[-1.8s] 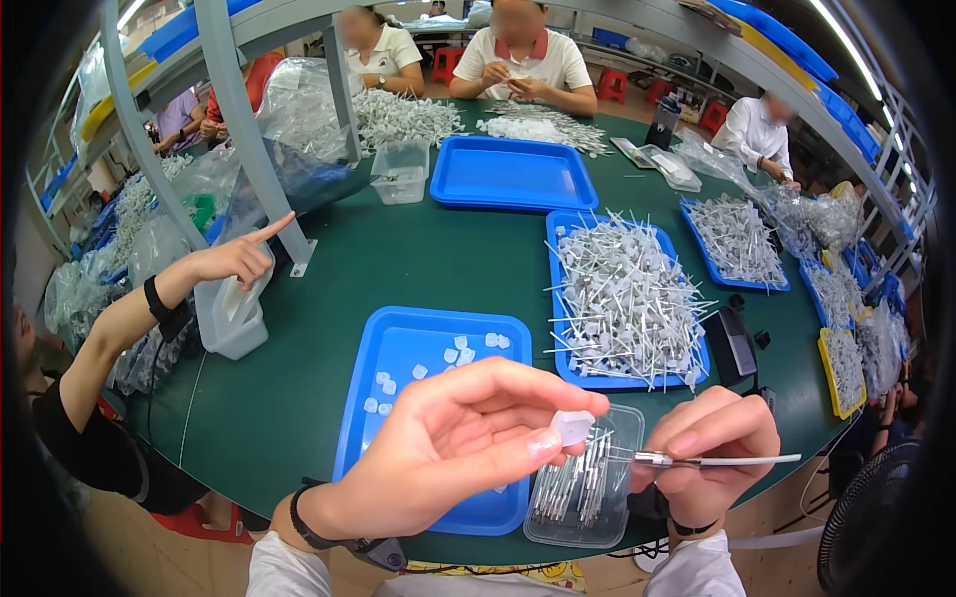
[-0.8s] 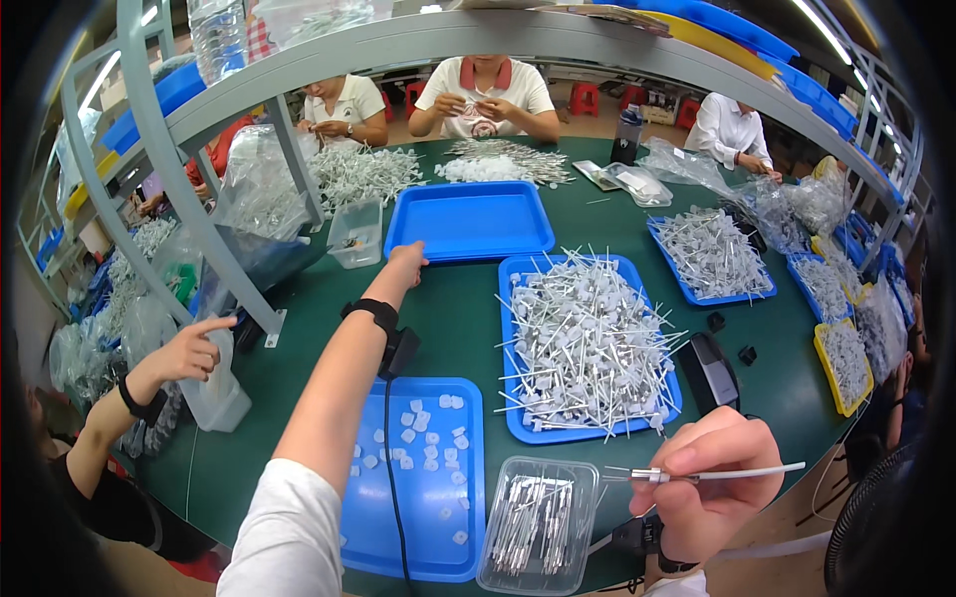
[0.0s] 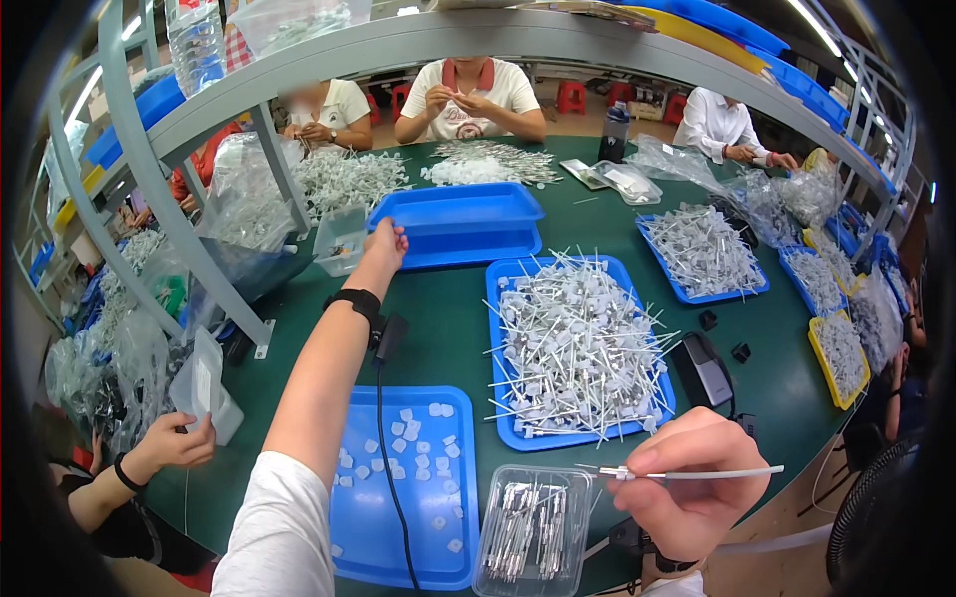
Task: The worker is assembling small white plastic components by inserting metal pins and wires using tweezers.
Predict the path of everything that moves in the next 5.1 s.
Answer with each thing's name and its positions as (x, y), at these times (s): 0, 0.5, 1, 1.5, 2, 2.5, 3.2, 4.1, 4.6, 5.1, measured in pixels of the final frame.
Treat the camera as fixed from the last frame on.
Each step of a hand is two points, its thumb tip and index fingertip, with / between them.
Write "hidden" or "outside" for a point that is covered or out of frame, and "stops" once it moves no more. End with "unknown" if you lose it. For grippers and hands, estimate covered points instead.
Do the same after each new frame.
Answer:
empty blue plastic tray: (456, 210) (424, 224) (298, 388) (169, 410) hidden hidden hidden hidden hidden hidden
small white plastic cap: hidden hidden hidden hidden hidden hidden (425, 559) (488, 569) (466, 542) (481, 574)
white wire with metal pin end: (684, 475) (766, 542) hidden hidden hidden outside (606, 554) outside outside outside
left hand: (394, 220)/(398, 228) (328, 215)/(331, 239) (173, 464)/(189, 493) (137, 526)/(157, 538) (244, 514)/(248, 459) (412, 550)/(401, 528) (410, 579)/(431, 524) (475, 585)/(472, 533) (460, 553)/(487, 515) (472, 584)/(479, 552)
right hand: (612, 490)/(644, 456) (713, 585)/(703, 576) unknown

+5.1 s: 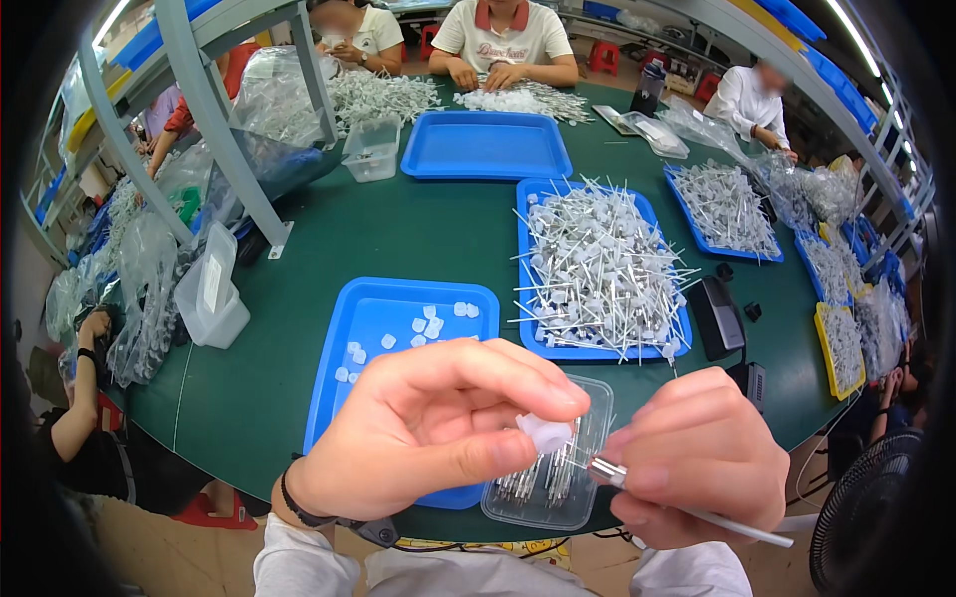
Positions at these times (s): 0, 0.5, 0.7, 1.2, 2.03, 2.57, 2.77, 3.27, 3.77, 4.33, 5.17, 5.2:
small white plastic cap: (545, 433) (545, 418) (552, 416) (556, 417) (532, 420) (538, 454) (543, 468) (570, 473) (563, 415) (556, 385) (573, 398) (576, 402)
white wire with metal pin end: (687, 507) (659, 510) (672, 500) (660, 500) (638, 506) (657, 518) (676, 516) (683, 507) (668, 387) (612, 330) (616, 352) (622, 351)
left hand: (531, 451)/(545, 399) (541, 443)/(551, 371) (546, 444)/(554, 372) (542, 455)/(559, 381) (518, 446)/(547, 378) (525, 491)/(547, 412) (531, 506)/(552, 436) (546, 512)/(579, 447) (552, 453)/(576, 380) (523, 396)/(553, 362) (537, 415)/(561, 380) (540, 424)/(563, 385)
right hand: (596, 500)/(637, 470) (576, 486)/(612, 465) (585, 474)/(622, 451) (594, 457)/(625, 442) (561, 462)/(594, 451) (565, 487)/(589, 472) (574, 500)/(610, 478) (576, 519)/(625, 475) (601, 409)/(620, 383) (596, 340)/(580, 346) (603, 351)/(594, 354) (607, 357)/(599, 359)

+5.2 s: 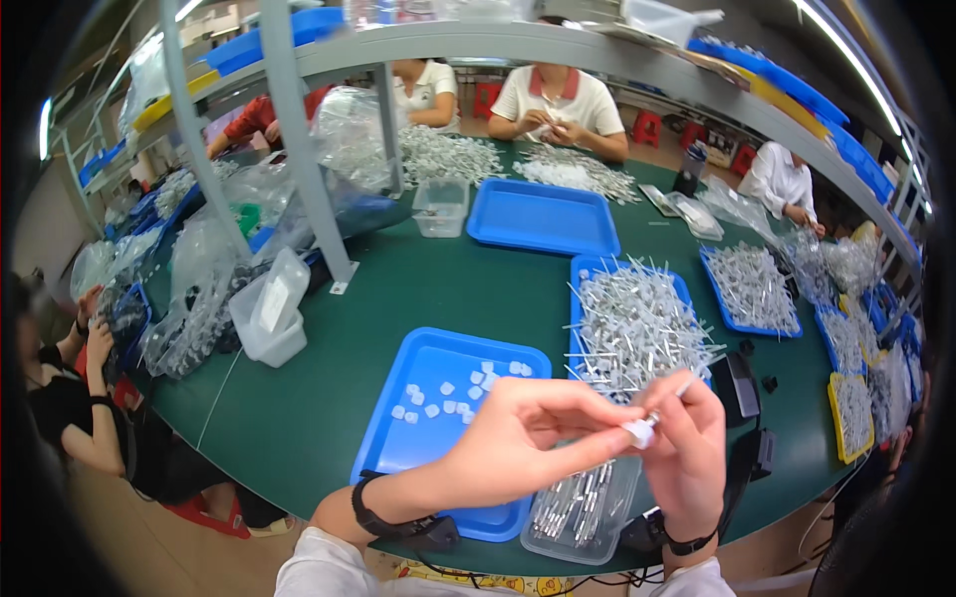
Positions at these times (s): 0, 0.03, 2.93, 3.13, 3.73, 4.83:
small white plastic cap: (639, 433) (642, 436) hidden hidden (642, 556) hidden
white wire with metal pin end: (671, 401) (675, 400) hidden hidden (698, 495) (694, 467)
right hand: (662, 400)/(655, 403) (665, 405)/(658, 406) (525, 412)/(531, 425) (600, 443)/(598, 454) (667, 525)/(664, 516) (706, 494)/(689, 497)

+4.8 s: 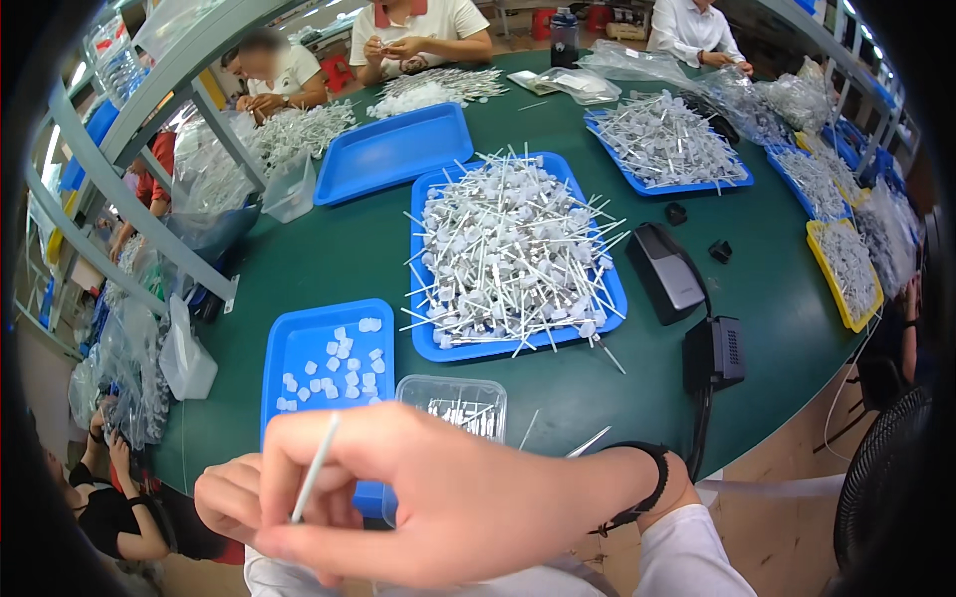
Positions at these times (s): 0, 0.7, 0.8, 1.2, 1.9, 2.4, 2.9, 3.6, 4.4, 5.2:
small white plastic cap: hidden hidden hidden hidden hidden hidden hidden hidden (102, 489) (164, 505)
white wire with metal pin end: hidden hidden hidden hidden hidden hidden hidden (436, 454) (294, 508) (299, 544)
left hand: (289, 507)/(276, 498) (344, 467)/(345, 441) (349, 466)/(348, 442) (348, 465)/(343, 433) (362, 450)/(343, 411) (360, 459)/(342, 418) (319, 397)/(327, 372) (310, 388)/(309, 375) (99, 497)/(105, 492) (180, 568)/(165, 552)
right hand: (277, 530)/(319, 522) (492, 341)/(474, 313) (467, 435)/(447, 417) (459, 504)/(434, 491) (468, 490)/(444, 471) (453, 482)/(444, 467) (460, 480)/(471, 468) (447, 485)/(445, 454) (293, 499)/(312, 491) (296, 536)/(298, 529)

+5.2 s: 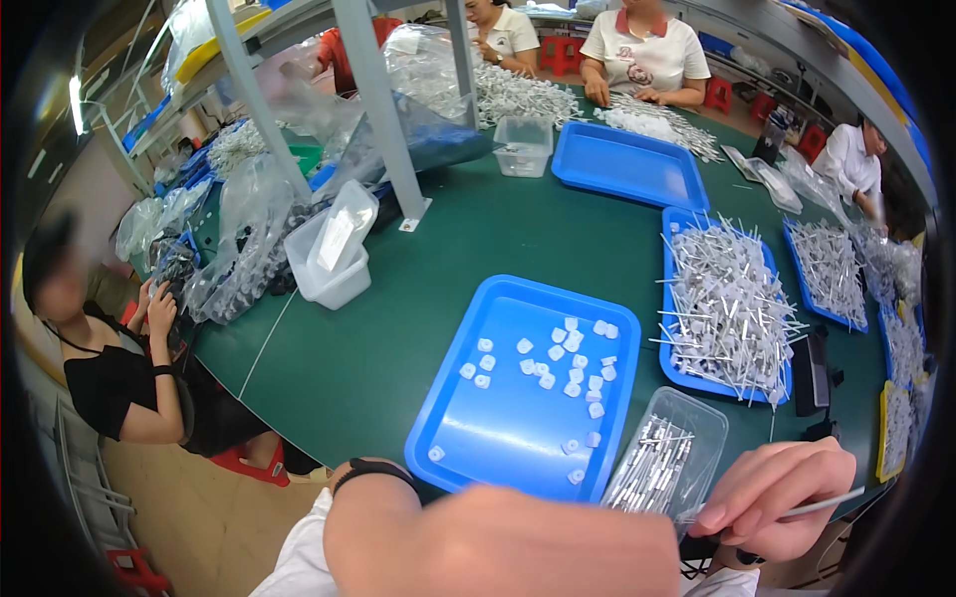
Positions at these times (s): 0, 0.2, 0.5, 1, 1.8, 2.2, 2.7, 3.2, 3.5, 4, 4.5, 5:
small white plastic cap: (616, 557) (657, 542) (703, 407) (728, 440) (723, 438) (728, 466) (725, 462) (725, 465) (731, 462) (730, 468) (727, 473) (711, 454)
white wire with metal pin end: (784, 515) (809, 458) (813, 440) (819, 469) (818, 490) (807, 501) (804, 520) (802, 521) (799, 521) (791, 526) (793, 528) (774, 527)
left hand: outside (661, 552)/(634, 518) (721, 430)/(663, 357) (715, 455)/(724, 389) (718, 468)/(736, 389) (729, 453)/(719, 439) (744, 437)/(721, 450) (748, 443)/(717, 454) (750, 450)/(721, 451) (752, 455)/(719, 456) (753, 462)/(713, 467) (710, 443)/(721, 436)
right hand: (717, 531)/(750, 515) (758, 474)/(791, 454) (774, 466)/(808, 418) (772, 472)/(816, 457) (761, 494)/(812, 483) (756, 487)/(803, 494) (745, 495)/(784, 502) (742, 512)/(779, 503) (739, 506)/(779, 503) (743, 510)/(769, 509) (749, 521)/(766, 513) (724, 494)/(755, 495)

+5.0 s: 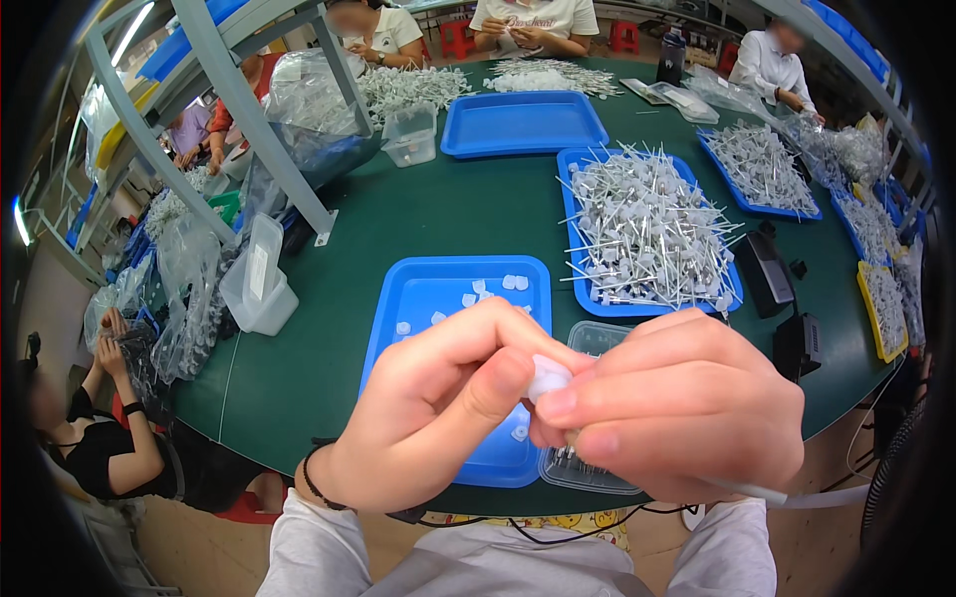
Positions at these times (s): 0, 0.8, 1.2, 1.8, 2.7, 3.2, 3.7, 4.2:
small white plastic cap: (547, 379) (545, 396) (541, 381) (576, 370) (590, 372) (570, 352) (568, 357) (554, 370)
white wire with metal pin end: (675, 466) (702, 442) (685, 453) (661, 303) (632, 309) (607, 280) (620, 284) (645, 307)
left hand: (519, 365)/(571, 358) (537, 382)/(549, 388) (538, 390)/(542, 370) (509, 386)/(563, 374) (545, 389)/(556, 403) (528, 363)/(560, 383) (551, 364)/(556, 381) (555, 361)/(544, 379)
right hand: (592, 426)/(610, 425) (605, 430)/(629, 429) (591, 422)/(610, 422) (641, 340)/(631, 295) (626, 336)/(608, 313) (612, 310)/(579, 310) (616, 310)/(589, 302) (611, 355)/(611, 316)

